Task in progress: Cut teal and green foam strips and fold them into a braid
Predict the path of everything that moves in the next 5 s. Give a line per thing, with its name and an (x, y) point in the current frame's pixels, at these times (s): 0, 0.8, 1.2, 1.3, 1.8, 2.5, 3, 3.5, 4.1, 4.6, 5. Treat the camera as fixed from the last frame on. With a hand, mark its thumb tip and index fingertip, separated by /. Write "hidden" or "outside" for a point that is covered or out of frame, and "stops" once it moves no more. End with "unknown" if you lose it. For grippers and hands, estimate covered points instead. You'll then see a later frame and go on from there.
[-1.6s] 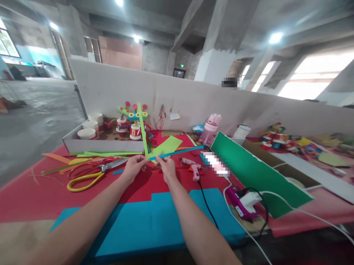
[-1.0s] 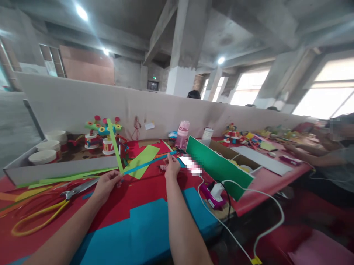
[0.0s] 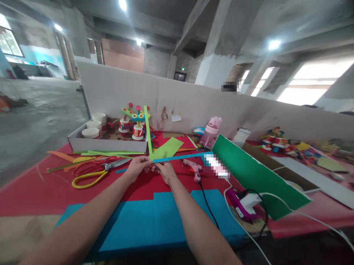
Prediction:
teal foam strip: (178, 158) (160, 172) (118, 177) (119, 165) (117, 161) (116, 157) (121, 148) (140, 140) (146, 138) stops
light green foam strip: (148, 132) (150, 135) (153, 132) (158, 133) (157, 136) (158, 139) (163, 140) (179, 149) (183, 155) (188, 159) (183, 163)

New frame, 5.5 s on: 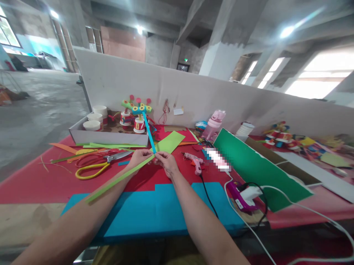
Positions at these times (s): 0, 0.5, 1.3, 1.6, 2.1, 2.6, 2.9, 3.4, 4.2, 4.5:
teal foam strip: (149, 132) (163, 136) (164, 144) (164, 141) (163, 140) (167, 139) (172, 139) (175, 141) (182, 147) (182, 143)
light green foam strip: (123, 177) (126, 151) (122, 150) (125, 150) (123, 144) (127, 139) (128, 137) (137, 132) (145, 129) (142, 130)

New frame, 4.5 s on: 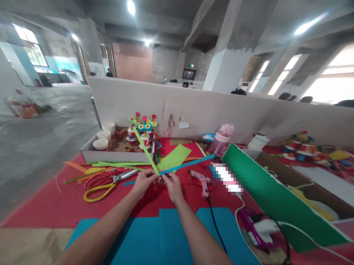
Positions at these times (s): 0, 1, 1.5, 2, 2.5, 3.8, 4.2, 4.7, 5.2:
teal foam strip: (187, 165) (177, 218) (130, 183) (127, 178) (127, 177) (141, 154) (150, 147) (155, 151) (155, 149)
light green foam strip: (147, 152) (149, 154) (165, 144) (164, 152) (169, 151) (184, 158) (190, 167) (193, 183) (128, 196)

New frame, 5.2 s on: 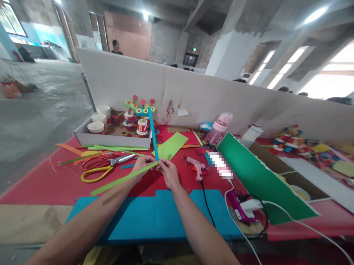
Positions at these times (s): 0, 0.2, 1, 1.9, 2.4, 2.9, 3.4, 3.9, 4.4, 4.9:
teal foam strip: (154, 134) (155, 133) (171, 135) (157, 137) (152, 138) (156, 137) (159, 136) (158, 137) (158, 141) (158, 142)
light green foam strip: (126, 177) (126, 179) (127, 152) (160, 189) (187, 160) (189, 158) (189, 159) (189, 157) (178, 158) (178, 158)
left hand: (159, 162)/(156, 164) (159, 161)/(157, 164) (158, 159)/(154, 161) (158, 158)/(155, 162) (158, 160)/(154, 163) (150, 158)/(151, 163) (158, 159)/(158, 162) (157, 158)/(157, 161) (157, 158)/(158, 160) (159, 163)/(164, 160)
right hand: (159, 161)/(159, 160) (159, 161)/(159, 160) (160, 161)/(160, 158) (160, 160)/(161, 160) (162, 159)/(160, 162) (161, 160)/(163, 160) (162, 159)/(163, 160) (162, 160)/(163, 159) (161, 160)/(160, 159) (167, 158)/(165, 160)

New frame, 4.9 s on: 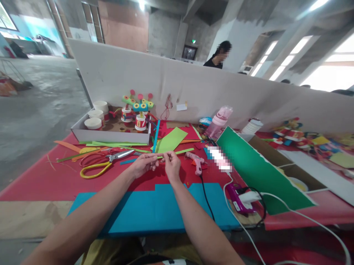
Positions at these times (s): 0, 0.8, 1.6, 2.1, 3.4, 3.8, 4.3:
teal foam strip: (157, 137) (155, 137) (155, 137) (155, 140) (145, 125) (146, 128) (151, 127)
light green foam strip: (176, 153) (176, 154) (175, 154) (177, 154) (180, 145) (180, 146) (185, 147)
left hand: (158, 157)/(163, 155) (159, 160)/(155, 164) (155, 153)/(156, 160) (147, 148)/(147, 151) (153, 151)/(151, 153) (153, 151)/(149, 153) (156, 154)/(154, 154)
right hand: (166, 153)/(164, 155) (157, 162)/(159, 159) (162, 159)/(161, 162) (167, 145)/(166, 145) (157, 150)/(155, 155) (153, 152)/(152, 156) (157, 151)/(157, 154)

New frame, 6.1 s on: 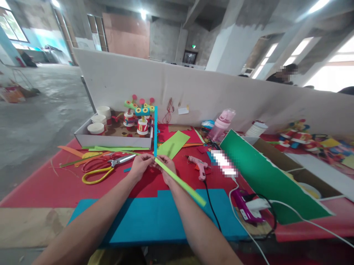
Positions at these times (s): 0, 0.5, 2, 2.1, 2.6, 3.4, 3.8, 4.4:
teal foam strip: (156, 132) (160, 132) (183, 150) (183, 151) (186, 160) (184, 159) (186, 161) (180, 154)
light green foam strip: (180, 181) (123, 155) (151, 132) (153, 133) (157, 132) (152, 132) (156, 135) (152, 136)

